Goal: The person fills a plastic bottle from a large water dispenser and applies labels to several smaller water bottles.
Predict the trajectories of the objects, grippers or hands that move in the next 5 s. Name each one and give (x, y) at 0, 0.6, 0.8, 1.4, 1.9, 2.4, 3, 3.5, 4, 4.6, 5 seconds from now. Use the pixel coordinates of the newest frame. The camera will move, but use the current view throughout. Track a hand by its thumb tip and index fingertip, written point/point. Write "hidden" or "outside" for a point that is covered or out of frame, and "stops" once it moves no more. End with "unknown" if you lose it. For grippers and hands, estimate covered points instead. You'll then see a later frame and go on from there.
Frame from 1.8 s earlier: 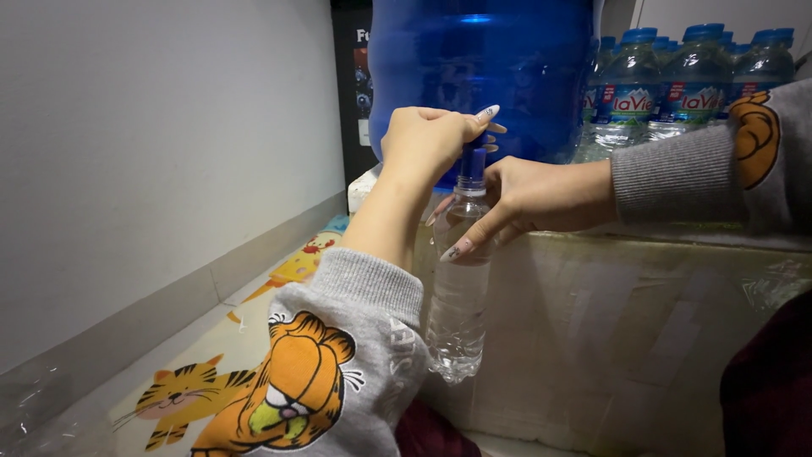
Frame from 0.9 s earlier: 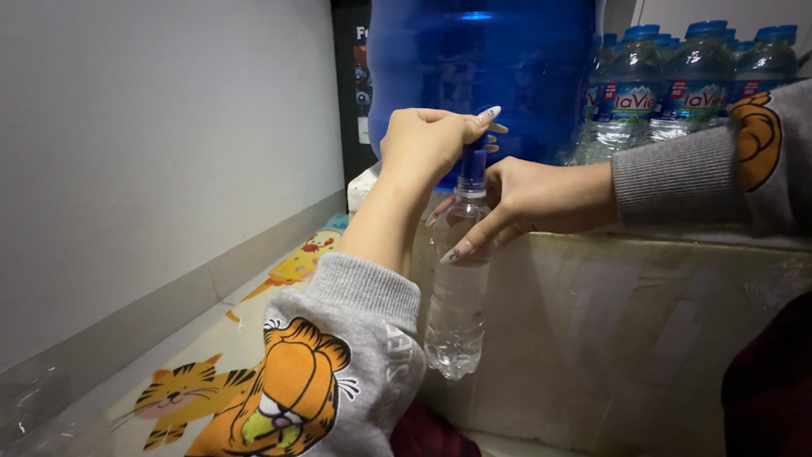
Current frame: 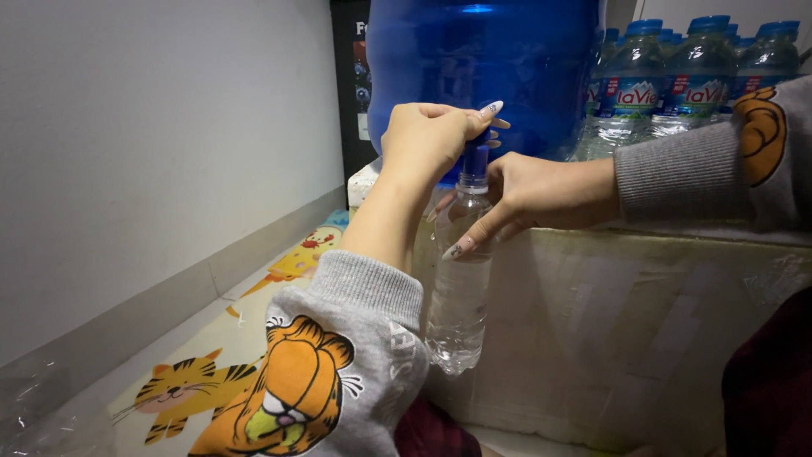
clear plastic bottle: (459, 277) (456, 279) (452, 280) (465, 342) (549, 337) (689, 309) (675, 272) (620, 280) (618, 276) (614, 272) (595, 281)
white bottle cap: hidden hidden hidden hidden (640, 182) (674, 152) (722, 110) (661, 135) (659, 130) (636, 134) (623, 142)
left hand: (495, 115)/(489, 117) (496, 113)/(487, 114) (496, 111)/(488, 113) (446, 105)/(435, 94) (544, 126)/(546, 133) (639, 182)/(616, 163) (689, 122)/(679, 119) (693, 130)/(667, 138) (650, 109)/(638, 130) (585, 127)/(593, 140) (668, 125)/(635, 153)
right hand: (448, 264)/(447, 227) (447, 254)/(446, 221) (452, 248)/(448, 215) (453, 328)/(431, 282) (563, 311)/(513, 266) (704, 270)/(643, 227) (682, 221)/(668, 210) (630, 222)/(564, 162) (622, 214)/(582, 187) (620, 220)/(565, 165) (605, 227)/(555, 157)

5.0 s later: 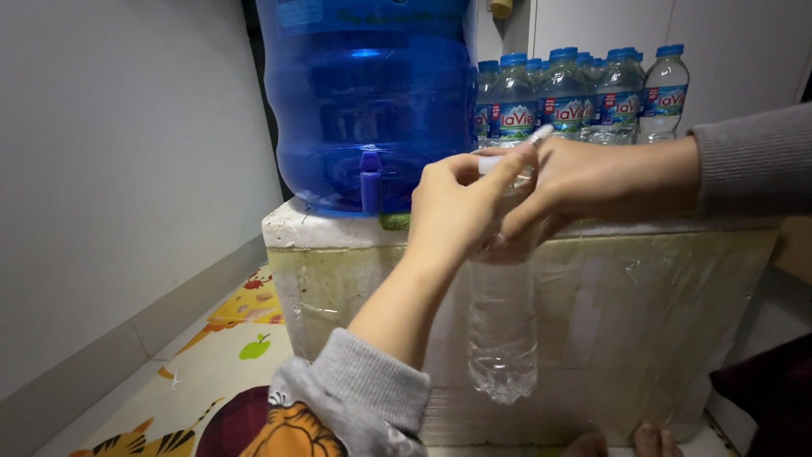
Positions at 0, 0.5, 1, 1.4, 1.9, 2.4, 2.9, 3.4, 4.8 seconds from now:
clear plastic bottle: (502, 286) (499, 269) (484, 276) (466, 275) (461, 279) (468, 278) (462, 283) (462, 281) (454, 283)
white bottle cap: (494, 165) (502, 149) (489, 154) (463, 147) (458, 145) (463, 140) (474, 126) (459, 132) (441, 124)
left hand: (529, 148)/(519, 169) (549, 272)/(471, 190) (543, 273)/(505, 231) (514, 262)/(494, 240) (513, 263)/(493, 246) (515, 258)/(512, 244) (497, 274)/(514, 264) (500, 257)/(510, 249) (439, 239)/(493, 237)
right hand: (499, 238)/(459, 178) (493, 226)/(477, 202) (576, 208)/(558, 216) (670, 318)/(689, 339) (613, 295)/(645, 258) (533, 183)/(562, 200) (495, 118)/(457, 142) (473, 132)/(435, 153) (457, 124)/(416, 156)

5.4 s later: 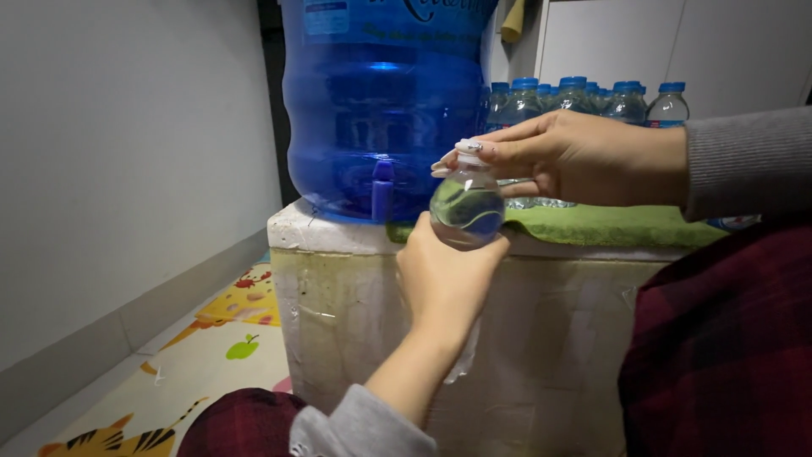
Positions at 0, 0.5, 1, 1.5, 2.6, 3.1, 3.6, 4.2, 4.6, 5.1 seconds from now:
clear plastic bottle: (464, 248) (486, 294) (508, 287) (495, 272) (481, 284) (524, 244) (601, 188) (620, 118) (590, 136) (606, 114)
white bottle cap: (472, 150) (494, 134) (492, 129) (489, 132) (500, 120) (550, 104) (597, 53) outside (598, 30) (613, 16)
blue bottle label: (733, 222) (733, 222) (733, 222) (733, 222) (733, 222) (733, 222) (733, 222) (701, 221) (685, 198) (700, 165)
left hand: (503, 240)/(464, 232) (479, 248)/(533, 253) (517, 226)/(538, 229) (545, 233)/(526, 246) (506, 220)/(540, 229) (589, 214)/(584, 220) (683, 151)/(614, 157) (681, 72)/(586, 94) (639, 106)/(562, 113) (582, 108)/(566, 91)
right hand: (475, 155)/(441, 168) (495, 122)/(447, 165) (495, 122)/(460, 161) (495, 122)/(460, 152) (508, 113)/(470, 152) (557, 104)/(515, 131) (624, 45)/(586, 79) (689, 238)/(684, 207) (678, 222)/(678, 205) (649, 187)/(642, 178)

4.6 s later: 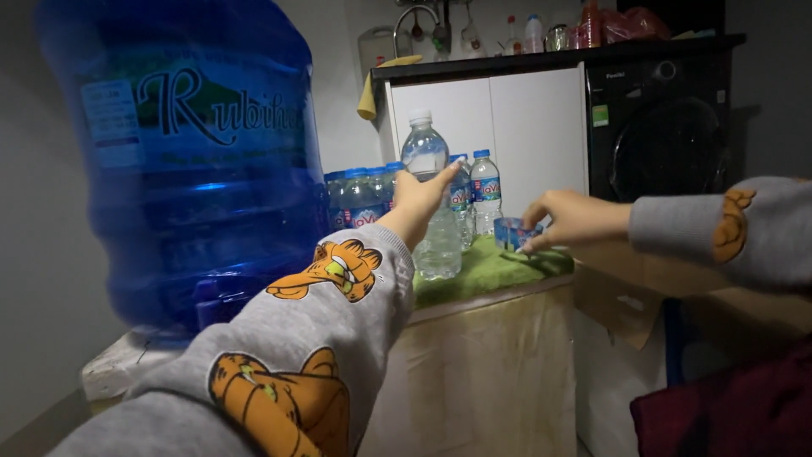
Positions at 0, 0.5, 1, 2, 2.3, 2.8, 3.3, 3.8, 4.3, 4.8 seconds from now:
clear plastic bottle: (431, 201) (415, 191) stops
blue bottle label: (516, 235) (494, 221) (420, 282) (377, 275) (373, 252) (353, 236) (345, 240) (353, 249) (364, 291) (365, 287)
left hand: (468, 168)/(419, 178) (420, 179)/(408, 165) (393, 256)/(397, 260) (379, 275)/(389, 284) (373, 253)/(385, 225) (349, 241)/(370, 217) (343, 251)/(356, 226) (348, 248)/(362, 231) (373, 277)/(383, 270) (353, 289)/(350, 285)
right hand: (525, 251)/(523, 236) (482, 235)/(479, 227) (440, 276)/(431, 290) (423, 172)/(480, 207) (433, 230)/(412, 237) (521, 336)/(564, 339) (534, 346)/(524, 354) (434, 167)/(418, 187) (401, 232)/(385, 248) (393, 244)/(412, 267)

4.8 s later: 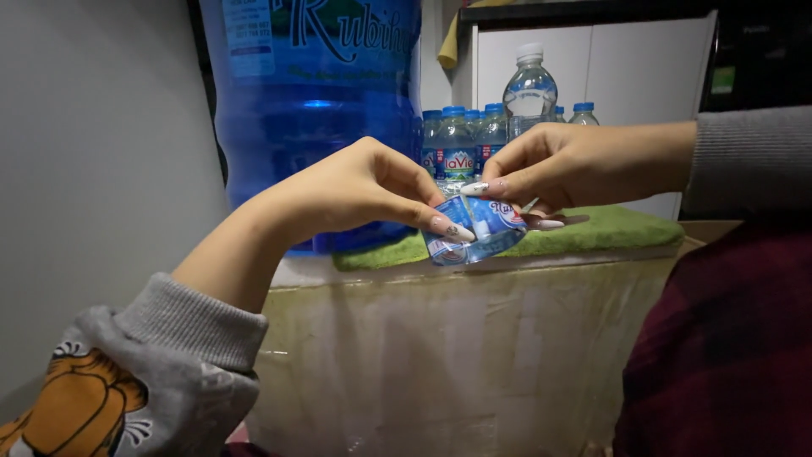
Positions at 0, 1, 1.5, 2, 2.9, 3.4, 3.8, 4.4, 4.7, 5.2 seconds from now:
clear plastic bottle: (530, 127) (530, 127) (530, 127) (540, 130) (563, 216) (539, 224) (519, 221) (530, 225) (545, 221) (538, 209)
white bottle cap: (529, 52) (529, 52) (529, 52) (531, 45) (520, 111) (503, 113) (497, 98) (520, 84) (556, 69) (558, 67)
blue bottle label: (473, 228) (495, 213) (602, 224) (643, 213) (546, 190) (529, 188) (515, 182) (518, 178) (535, 173) (528, 183)
left hand: (450, 231)/(442, 228) (449, 211)/(433, 219) (474, 173)/(476, 173) (554, 149)/(495, 144) (482, 177)/(557, 198) (486, 189)/(540, 211) (465, 186)/(536, 211) (473, 197)/(560, 211) (501, 205)/(578, 213) (454, 174)/(512, 210)
right hand: (489, 194)/(505, 219) (522, 185)/(536, 196) (606, 156)/(631, 178) (637, 156)/(622, 183) (526, 165)/(553, 166) (533, 177)/(542, 157) (554, 192)/(547, 183) (554, 183)/(538, 184) (567, 165)/(476, 127) (535, 175)/(491, 135)

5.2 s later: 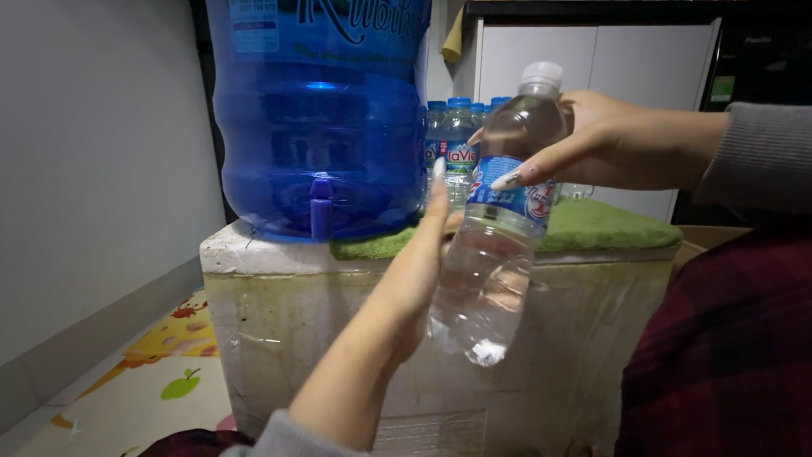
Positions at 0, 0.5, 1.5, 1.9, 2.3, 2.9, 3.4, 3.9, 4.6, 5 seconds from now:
clear plastic bottle: (504, 218) (484, 224) (416, 219) (429, 222) (428, 227) (446, 238) (452, 242) (453, 243) (446, 242) (466, 246)
white bottle cap: (542, 75) (516, 97) (428, 90) (444, 92) (438, 89) (448, 86) (445, 84) (446, 85) (444, 81) (463, 81)
blue bottle label: (511, 188) (488, 195) (421, 186) (435, 189) (437, 189) (448, 188) (450, 188) (452, 187) (448, 181) (467, 196)
left hand: (437, 176)/(496, 214) (516, 261)/(464, 222) (441, 237)/(444, 232) (454, 241)/(455, 235) (434, 242)/(459, 230) (423, 240)/(495, 235) (435, 240)/(502, 235) (425, 245)/(498, 229) (407, 238)/(484, 219) (442, 221)/(519, 215)
right hand: (517, 181)/(477, 138) (485, 185)/(461, 164) (484, 215)/(476, 213) (487, 201)/(476, 218) (490, 195)/(497, 213) (489, 185)/(496, 207) (493, 182)/(497, 201) (487, 178)/(514, 200) (474, 169)/(454, 186) (480, 180)/(442, 173)

